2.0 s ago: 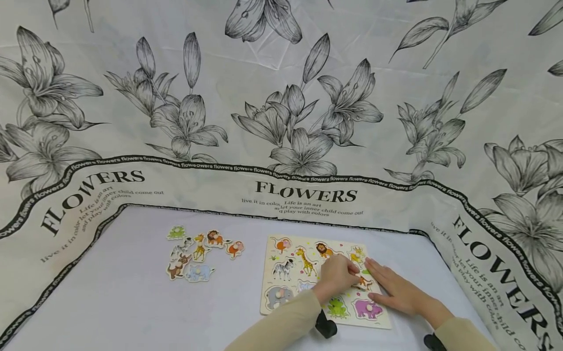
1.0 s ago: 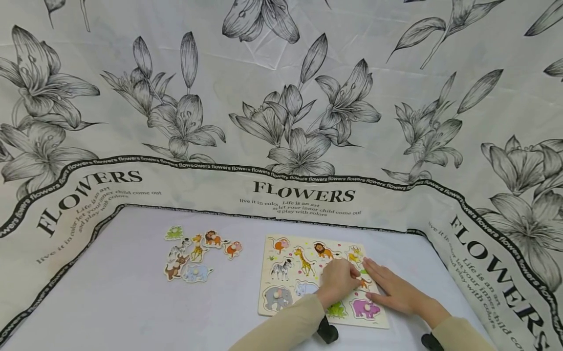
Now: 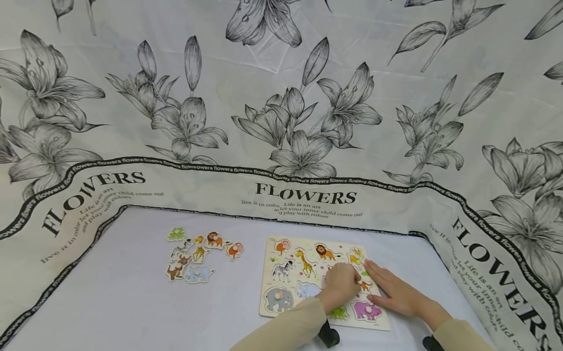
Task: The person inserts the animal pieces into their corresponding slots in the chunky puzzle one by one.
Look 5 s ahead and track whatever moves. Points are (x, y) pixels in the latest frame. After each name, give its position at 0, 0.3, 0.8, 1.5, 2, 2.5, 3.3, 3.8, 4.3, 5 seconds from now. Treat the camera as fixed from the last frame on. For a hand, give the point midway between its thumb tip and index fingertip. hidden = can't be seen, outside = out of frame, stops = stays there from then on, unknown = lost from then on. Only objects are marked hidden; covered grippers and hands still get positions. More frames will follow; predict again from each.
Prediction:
left hand: (368, 281) (369, 283) (358, 276) (335, 262) (311, 252) (288, 244) (255, 234) (237, 232) (229, 235) (227, 238)

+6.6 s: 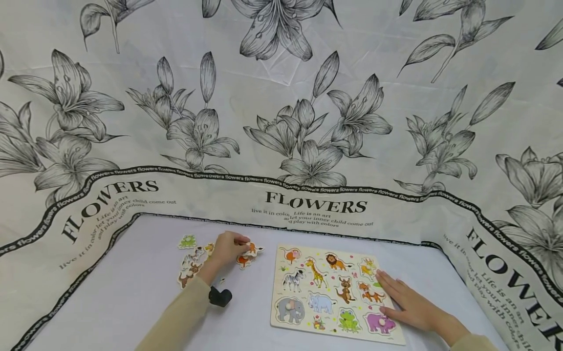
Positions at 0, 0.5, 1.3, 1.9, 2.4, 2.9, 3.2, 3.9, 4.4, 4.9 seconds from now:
lion puzzle piece: (248, 249) (263, 252) (284, 254) (303, 255) (316, 255) (324, 258) (329, 259) (337, 261) stops
left hand: (259, 244) (273, 248) (295, 249) (313, 250) (325, 251) (334, 254) (339, 256) (346, 257) stops

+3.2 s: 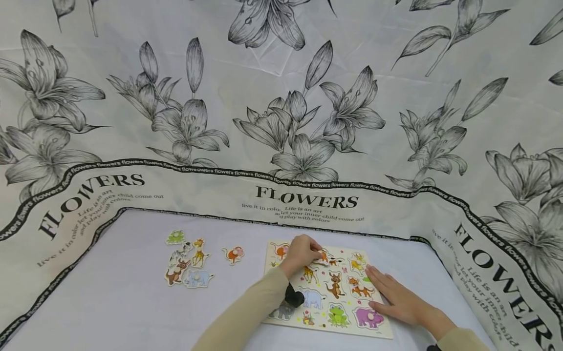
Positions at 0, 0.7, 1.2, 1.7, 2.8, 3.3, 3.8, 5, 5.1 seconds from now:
left hand: (330, 252) (337, 253) (339, 252) (340, 252) (337, 255) (336, 256) (335, 256) (305, 244) (301, 243)

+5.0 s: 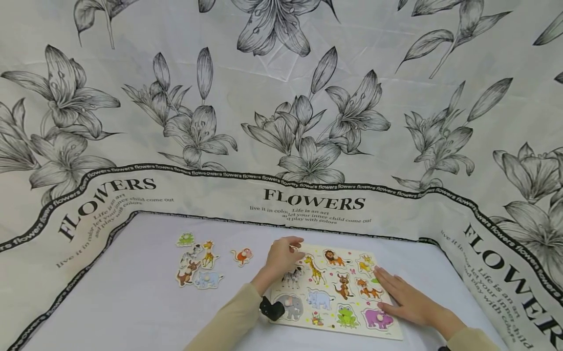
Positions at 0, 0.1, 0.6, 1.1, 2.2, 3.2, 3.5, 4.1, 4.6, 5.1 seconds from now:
left hand: (312, 245) (308, 245) (290, 242) (273, 244) (255, 251) (255, 253) (255, 253) (256, 253) (256, 252) (264, 250)

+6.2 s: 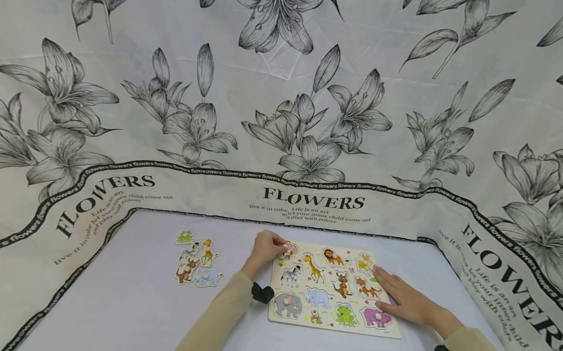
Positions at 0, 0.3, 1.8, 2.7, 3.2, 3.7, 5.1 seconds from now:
left hand: (295, 246) (301, 248) (300, 251) (279, 247) (256, 241) (233, 242) (218, 247)

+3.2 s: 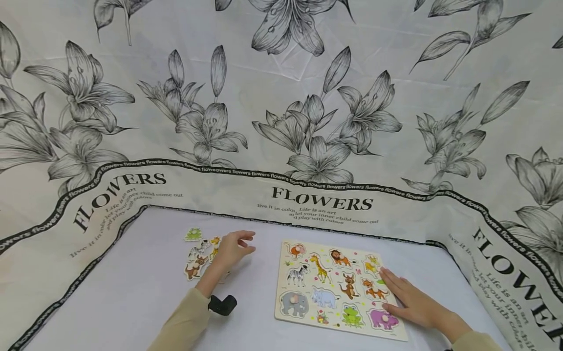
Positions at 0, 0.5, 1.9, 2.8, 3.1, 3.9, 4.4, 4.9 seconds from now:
giraffe puzzle piece: (215, 248) hidden (215, 251) (219, 249) (220, 249) (227, 250) (238, 252) (256, 256)
left hand: (264, 240) (241, 240) (226, 245) (231, 246) (232, 246) (239, 246) (250, 248) (267, 252)

